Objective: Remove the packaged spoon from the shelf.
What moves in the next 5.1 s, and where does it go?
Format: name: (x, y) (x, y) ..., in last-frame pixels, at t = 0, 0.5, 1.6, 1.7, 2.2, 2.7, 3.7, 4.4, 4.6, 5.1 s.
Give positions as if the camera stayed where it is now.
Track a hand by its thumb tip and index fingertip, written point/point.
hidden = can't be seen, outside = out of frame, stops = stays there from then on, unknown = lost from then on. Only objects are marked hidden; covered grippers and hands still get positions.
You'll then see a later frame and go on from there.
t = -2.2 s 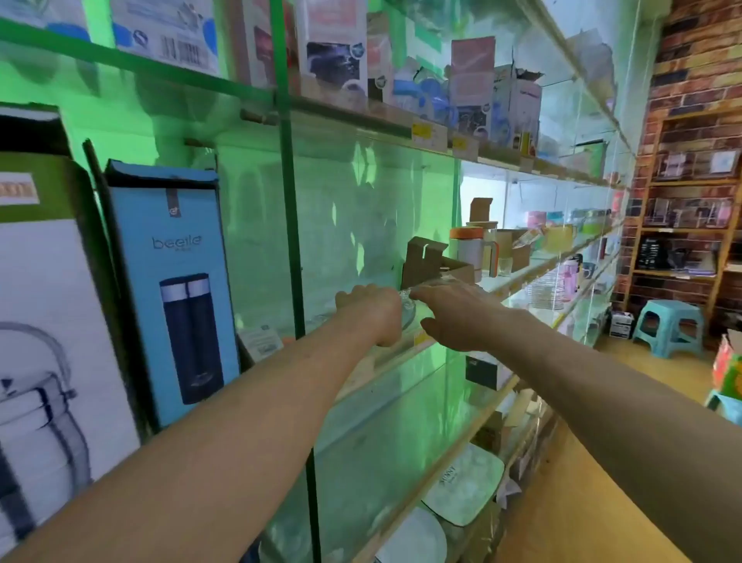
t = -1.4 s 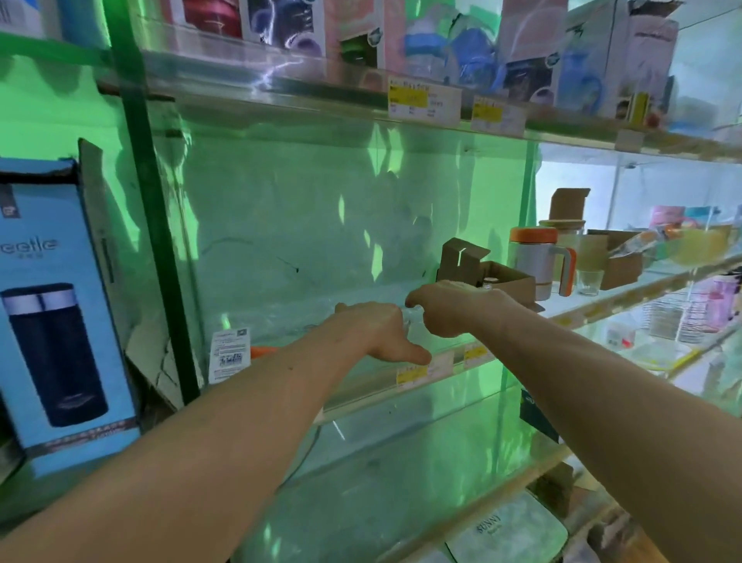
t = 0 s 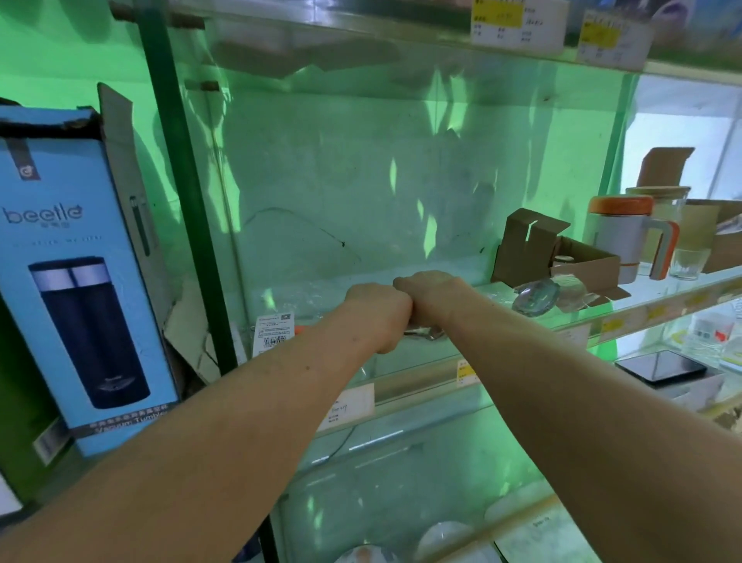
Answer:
packaged steel spoon with orange handle: (354, 332) (363, 322) (729, 425) outside outside outside outside outside outside outside
packaged steel ladle with orange handle: (475, 300) (442, 279) outside outside outside outside outside outside outside outside
left hand: (380, 318)/(390, 325) (388, 309)/(400, 313) outside outside outside outside outside outside outside outside
right hand: (404, 311)/(402, 298) (427, 263)/(418, 265) outside outside outside outside outside outside outside outside

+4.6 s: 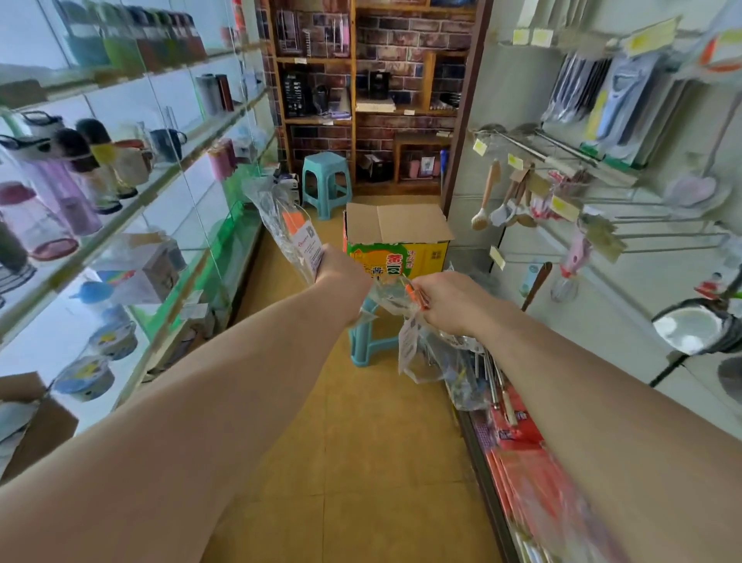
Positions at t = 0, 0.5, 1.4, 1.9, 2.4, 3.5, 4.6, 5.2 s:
packaged steel spoon with orange handle: (311, 251) (320, 175) (347, 157) (358, 178) (380, 186) (374, 216) (383, 182) (383, 182)
packaged steel ladle with orange handle: (434, 313) (390, 203) (399, 164) (405, 173) (395, 188) (393, 215) (407, 188) (407, 188)
left hand: (339, 290)/(334, 287) (337, 211)/(336, 208) (361, 177)/(361, 175) (368, 184)/(370, 185) (371, 199)/(377, 198) (367, 221)/(371, 220) (409, 168)/(410, 167) (464, 121)/(470, 117)
right hand: (414, 307)/(420, 312) (392, 222)/(390, 225) (398, 179)/(395, 183) (397, 187)/(396, 190) (393, 202)/(389, 204) (394, 230)/(389, 231) (428, 172)/(424, 177) (489, 124)/(488, 126)

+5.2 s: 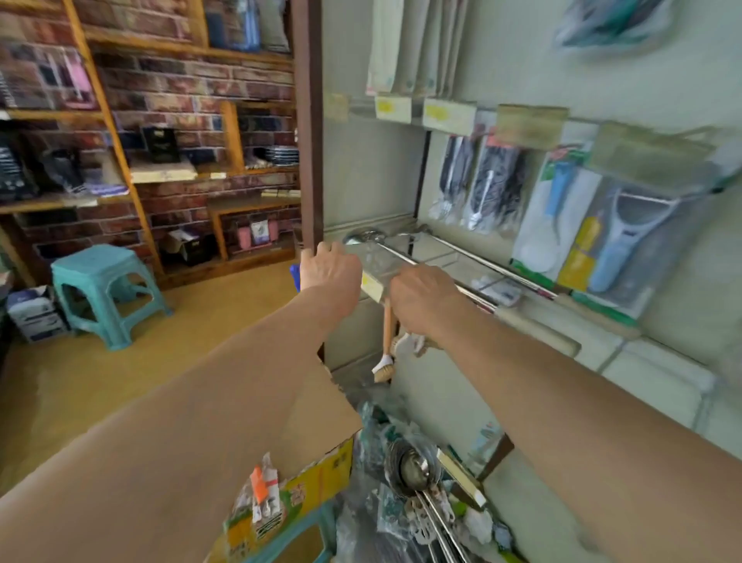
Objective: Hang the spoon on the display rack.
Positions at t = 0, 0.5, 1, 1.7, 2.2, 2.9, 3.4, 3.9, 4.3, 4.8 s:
left hand: (342, 277)/(348, 261) (465, 298)/(472, 275) outside unknown
right hand: (402, 287)/(396, 283) (564, 331)/(553, 317) outside unknown

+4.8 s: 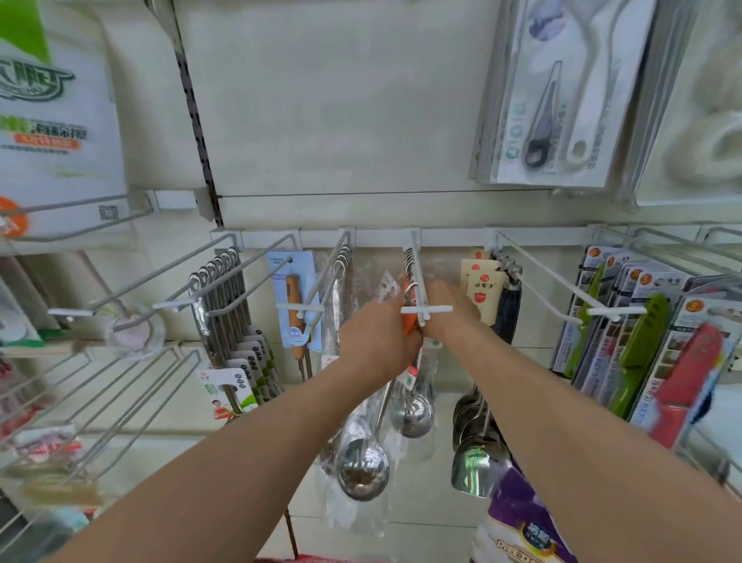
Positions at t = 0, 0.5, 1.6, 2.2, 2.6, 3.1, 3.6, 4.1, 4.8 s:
packaged slotted ladle with orange handle: (388, 385) (397, 374) (288, 514) outside outside outside outside outside outside
packaged slotted ladle with orange handle: (417, 354) (418, 361) (371, 512) outside outside outside outside outside outside
left hand: (410, 321)/(405, 319) (408, 340)/(402, 336) (305, 439)/(296, 449) outside outside outside outside outside outside
right hand: (421, 303)/(416, 308) (419, 309)/(421, 311) (371, 415)/(378, 424) outside outside outside outside outside outside

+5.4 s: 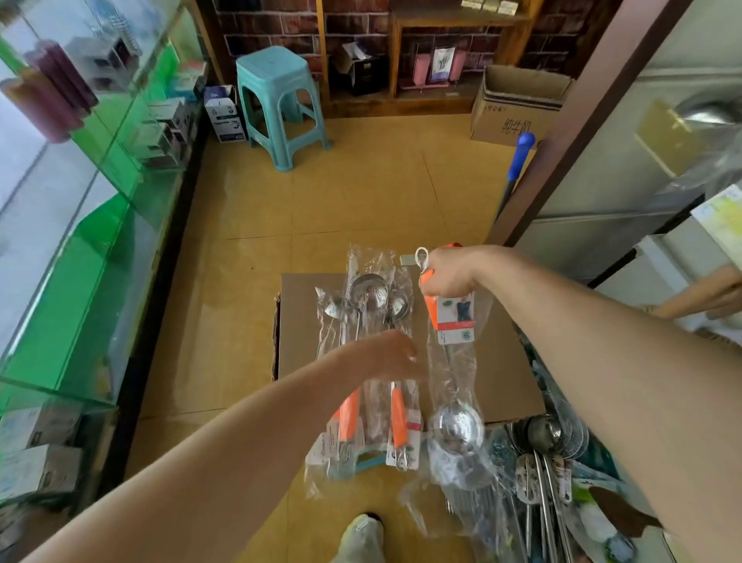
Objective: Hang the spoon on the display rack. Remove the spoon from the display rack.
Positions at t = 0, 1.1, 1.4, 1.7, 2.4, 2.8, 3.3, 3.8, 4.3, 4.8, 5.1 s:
packaged slotted ladle with orange handle: (446, 354) (433, 355) (436, 350) (439, 336) stops
left hand: (426, 372)/(418, 352) (414, 326)/(417, 334) (423, 308)/(420, 315) (459, 304)/(449, 293) outside unknown
right hand: (431, 285)/(442, 294) (428, 300)/(425, 281) (446, 291)/(439, 274) (498, 309)/(499, 294) unknown

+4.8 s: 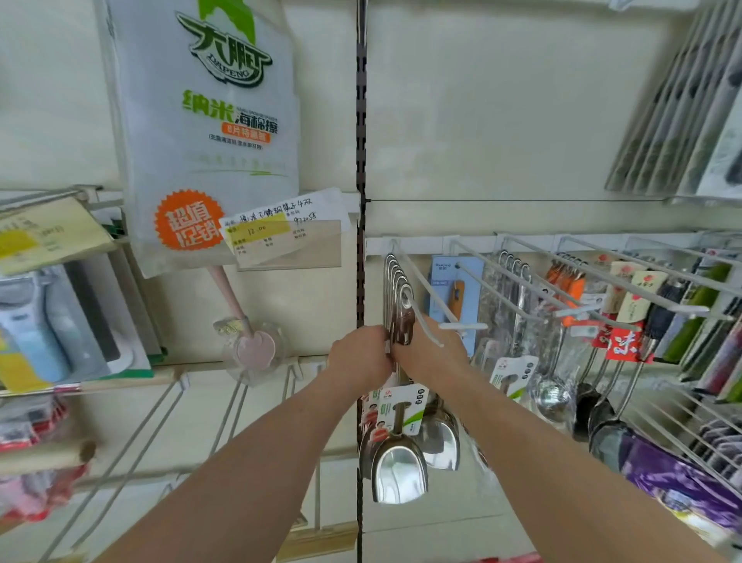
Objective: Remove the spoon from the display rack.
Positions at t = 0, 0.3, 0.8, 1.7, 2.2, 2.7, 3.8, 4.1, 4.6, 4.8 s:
steel spatula with card label: (388, 377) (395, 379) (414, 421) outside outside outside hidden hidden hidden hidden
steel spatula with card label: (401, 395) (417, 415) (431, 440) outside outside outside hidden outside outside outside
left hand: (386, 351)/(387, 339) (393, 355)/(391, 348) (405, 368)/(412, 369) (449, 481)/(448, 491) outside outside unknown
right hand: (394, 342)/(400, 350) (405, 352)/(417, 354) (415, 368)/(425, 365) (483, 472)/(525, 490) outside outside unknown

